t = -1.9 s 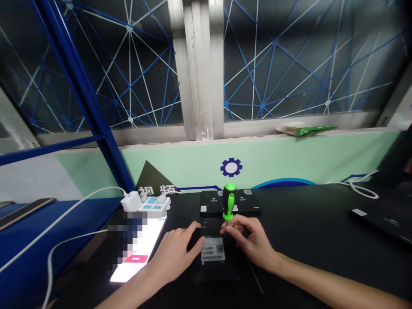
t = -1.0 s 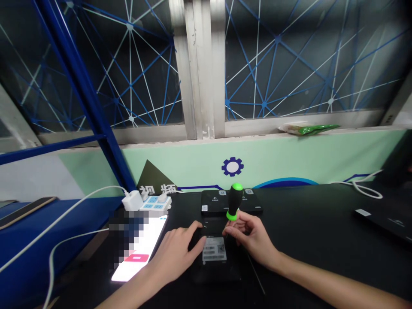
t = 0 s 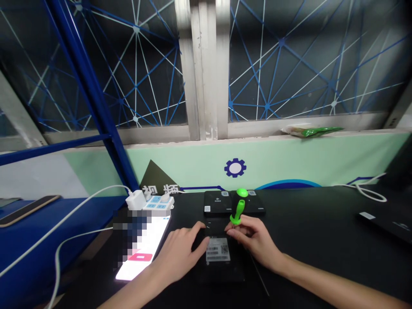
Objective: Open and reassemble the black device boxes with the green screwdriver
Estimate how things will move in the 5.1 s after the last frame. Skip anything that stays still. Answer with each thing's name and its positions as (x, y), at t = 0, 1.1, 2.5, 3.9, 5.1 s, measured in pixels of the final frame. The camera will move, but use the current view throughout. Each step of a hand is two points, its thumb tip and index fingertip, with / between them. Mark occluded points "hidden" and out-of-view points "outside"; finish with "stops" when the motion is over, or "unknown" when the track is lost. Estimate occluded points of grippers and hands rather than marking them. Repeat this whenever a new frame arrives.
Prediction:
bright green and black screwdriver: (238, 211) (238, 204) (236, 203) (242, 206) (236, 202)

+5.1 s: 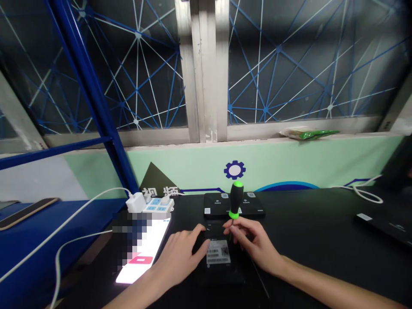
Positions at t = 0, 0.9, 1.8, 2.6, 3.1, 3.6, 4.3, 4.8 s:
bright green and black screwdriver: (236, 203) (252, 203) (260, 238) (267, 233) (265, 231) (268, 227) (280, 214) (266, 203)
left hand: (208, 239)/(205, 233) (208, 239)/(205, 233) (209, 239)/(212, 225) (208, 239)/(209, 222) (213, 247)/(196, 251) (213, 244)/(207, 238) (210, 242)/(218, 235) (220, 274)/(221, 236)
right hand: (230, 227)/(225, 229) (238, 221)/(233, 223) (232, 230)/(234, 247) (237, 224)/(240, 244) (236, 221)/(240, 240) (239, 216)/(245, 236) (260, 196)/(259, 221) (255, 197)/(257, 209)

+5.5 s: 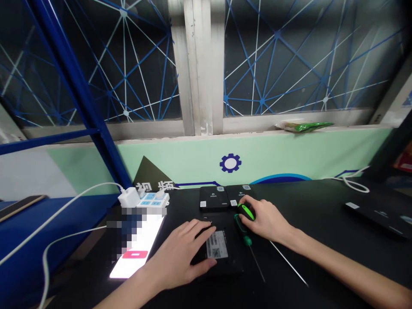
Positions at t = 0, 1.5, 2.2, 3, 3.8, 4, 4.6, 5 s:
bright green and black screwdriver: (259, 225) (252, 244) stops
small dark green screwdriver: (247, 240) (246, 227) (245, 210) (229, 189) (226, 194) (225, 191) (227, 193) (228, 194)
black device box cover with white label: (218, 247) (216, 250) (217, 249) (217, 250) (217, 250) (217, 250) (217, 254) (216, 257)
left hand: (214, 264)/(218, 231) (211, 269)/(216, 232) (211, 275)/(217, 231) (211, 288)/(217, 231) (211, 290)/(217, 231) (211, 292)/(216, 231) (210, 298)/(219, 235) (208, 298)/(219, 240)
right hand: (243, 215)/(242, 210) (237, 226)/(229, 216) (240, 191)/(237, 196) (227, 168)/(230, 180) (225, 172)/(223, 180) (224, 172)/(223, 182) (229, 169)/(226, 181) (228, 172)/(228, 182)

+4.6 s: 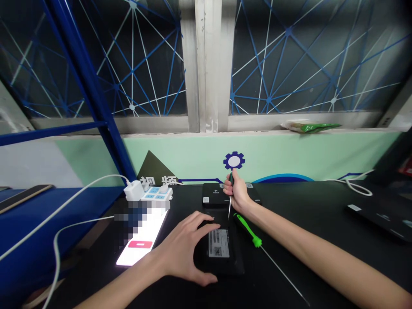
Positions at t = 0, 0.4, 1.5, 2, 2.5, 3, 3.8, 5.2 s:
small dark green screwdriver: (231, 189) (231, 189) (230, 193) (232, 188) (249, 184) (256, 208) (261, 236) (261, 236)
left hand: (212, 286)/(222, 228) (210, 286)/(222, 233) (212, 289)/(219, 238) (214, 286)/(222, 230) (217, 283)/(219, 228) (197, 224)/(196, 232) (194, 239)/(194, 254) (198, 239)/(195, 255)
right hand: (233, 165)/(230, 177) (232, 168)/(232, 178) (227, 173)/(227, 182) (227, 168)/(226, 179) (234, 163)/(234, 179) (236, 198)/(242, 208) (240, 204)/(247, 212) (234, 284)/(207, 230)

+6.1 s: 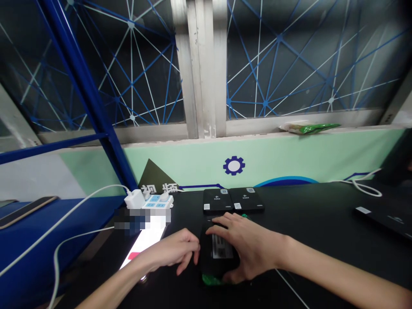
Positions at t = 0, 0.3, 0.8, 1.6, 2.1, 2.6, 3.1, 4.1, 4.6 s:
black device box cover with white label: (222, 248) (221, 247) (220, 213) (207, 207) stops
green circuit board: (215, 277) (215, 277) (215, 277) (215, 277) (217, 263) (220, 262) (220, 260) (219, 261) (223, 259)
left hand: (198, 249)/(197, 265) (197, 250)/(197, 266) (197, 250)/(195, 267) (197, 250)/(195, 267) (199, 248)/(195, 266) (201, 248)/(196, 266) (198, 247)/(196, 265) (194, 249)/(197, 259) (196, 244)/(195, 254)
right hand: (231, 286)/(207, 234) (231, 285)/(208, 234) (224, 232)/(210, 203) (218, 208)/(216, 199) (240, 250)/(238, 246) (234, 256)/(234, 242) (232, 256)/(230, 239) (238, 252)/(237, 246) (240, 250)/(236, 246)

